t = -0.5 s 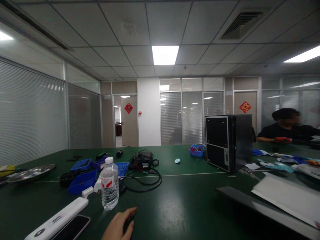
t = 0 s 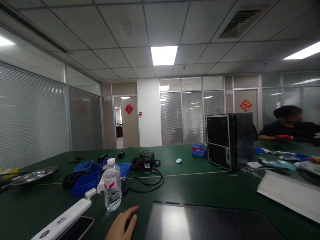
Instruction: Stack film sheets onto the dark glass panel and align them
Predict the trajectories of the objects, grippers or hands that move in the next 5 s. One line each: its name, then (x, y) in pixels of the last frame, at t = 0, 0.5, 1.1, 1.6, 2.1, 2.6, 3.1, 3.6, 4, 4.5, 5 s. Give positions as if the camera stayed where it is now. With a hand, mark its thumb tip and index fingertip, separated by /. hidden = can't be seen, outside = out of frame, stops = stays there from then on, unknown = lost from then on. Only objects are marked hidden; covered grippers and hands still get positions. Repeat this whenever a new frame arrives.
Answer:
dark glass panel: hidden (193, 221) (199, 223) (199, 226) (199, 226) (199, 226) (199, 226) (199, 226) (199, 226) (199, 226) hidden
translucent gray film sheet: hidden hidden hidden hidden (276, 206) (300, 223) (256, 230) (234, 234) outside outside outside
left hand: (135, 215)/(139, 208) (139, 224)/(143, 219) (143, 232)/(144, 214) (141, 232)/(143, 215) (141, 233)/(144, 215) (145, 229)/(145, 215) (145, 229)/(146, 215) (147, 228)/(147, 214) (147, 227)/(147, 214) (145, 229)/(146, 212) (139, 230)/(144, 214)

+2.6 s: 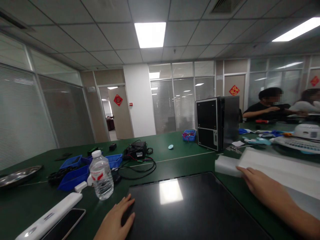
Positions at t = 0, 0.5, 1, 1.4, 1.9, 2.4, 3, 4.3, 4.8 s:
translucent gray film sheet: (270, 187) (234, 198) (216, 204) (199, 215) (188, 222) (184, 221) stops
left hand: (133, 213)/(134, 200) (133, 213)/(135, 200) (135, 212)/(136, 200) (135, 212)/(136, 200) (133, 213)/(135, 198) (127, 215)/(133, 200) (128, 212)/(133, 198) (127, 215)/(134, 202) (126, 212)/(131, 204)
right hand: (247, 179)/(237, 168) (222, 217)/(208, 198) (228, 199)/(221, 190) (226, 200)/(221, 197) (228, 218)/(214, 204) (225, 206)/(217, 200) (227, 192)/(222, 183) unknown

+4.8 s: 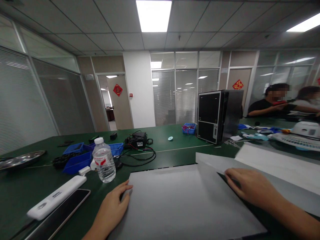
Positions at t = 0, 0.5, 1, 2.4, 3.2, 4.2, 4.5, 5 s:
translucent gray film sheet: (255, 181) (230, 197) hidden (188, 201) (181, 201) (151, 204) stops
opaque white sheet: (282, 165) (282, 165) (282, 165) (282, 165) (284, 170) (231, 197) stops
translucent gray film sheet: hidden hidden hidden hidden hidden (209, 158) (210, 157) (262, 165)
left hand: (128, 192)/(133, 186) (129, 192)/(133, 188) (128, 193)/(133, 188) (135, 196)/(133, 186) (125, 196)/(133, 186) stops

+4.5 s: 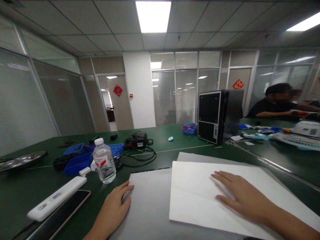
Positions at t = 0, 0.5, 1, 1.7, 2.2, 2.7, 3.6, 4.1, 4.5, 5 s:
opaque white sheet: (233, 199) (232, 198) (215, 199) (187, 201) (186, 197) (181, 202) stops
translucent gray film sheet: (210, 158) (263, 166) (269, 177) (269, 177) (269, 177) (269, 177) (260, 180) (198, 182) (181, 190) (176, 191)
right hand: (220, 197)/(213, 177) (248, 172)/(255, 175) unknown

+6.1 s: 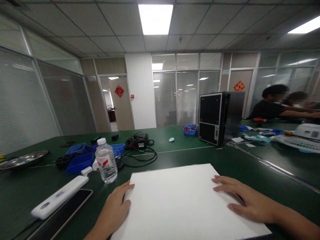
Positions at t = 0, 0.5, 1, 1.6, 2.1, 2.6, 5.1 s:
dark glass panel: hidden hidden hidden hidden (242, 220) (224, 210) hidden
opaque white sheet: (180, 202) (180, 202) (180, 202) (180, 201) (185, 193) (186, 190) hidden
translucent gray film sheet: (180, 201) (180, 202) (180, 201) (181, 201) (187, 193) (187, 190) hidden
left hand: (124, 203)/(133, 186) (128, 196)/(134, 190) (128, 197)/(134, 189) (128, 193)/(131, 185) (129, 193)/(132, 185) (133, 192)/(138, 182) (127, 188)/(128, 181)
right hand: (232, 207)/(217, 189) (228, 200)/(217, 187) (225, 195)/(215, 183) (228, 179)/(222, 180) (231, 178)/(224, 158) (241, 170)/(232, 170) unknown

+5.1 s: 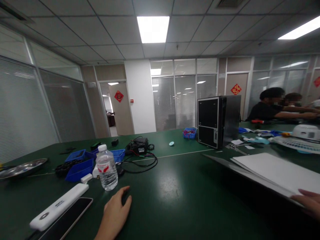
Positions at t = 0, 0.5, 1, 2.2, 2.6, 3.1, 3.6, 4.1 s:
dark glass panel: hidden hidden (194, 202) (155, 179) (155, 179) (155, 179) (155, 179) hidden
translucent gray film sheet: hidden hidden hidden hidden (205, 200) (191, 205) (188, 204) (186, 203)
left hand: (128, 195)/(128, 187) (131, 193)/(132, 187) (141, 201)/(144, 193) (137, 200)/(142, 198) (133, 198)/(137, 193) (137, 199)/(140, 192) (136, 210)/(142, 194) (135, 200)/(132, 187)

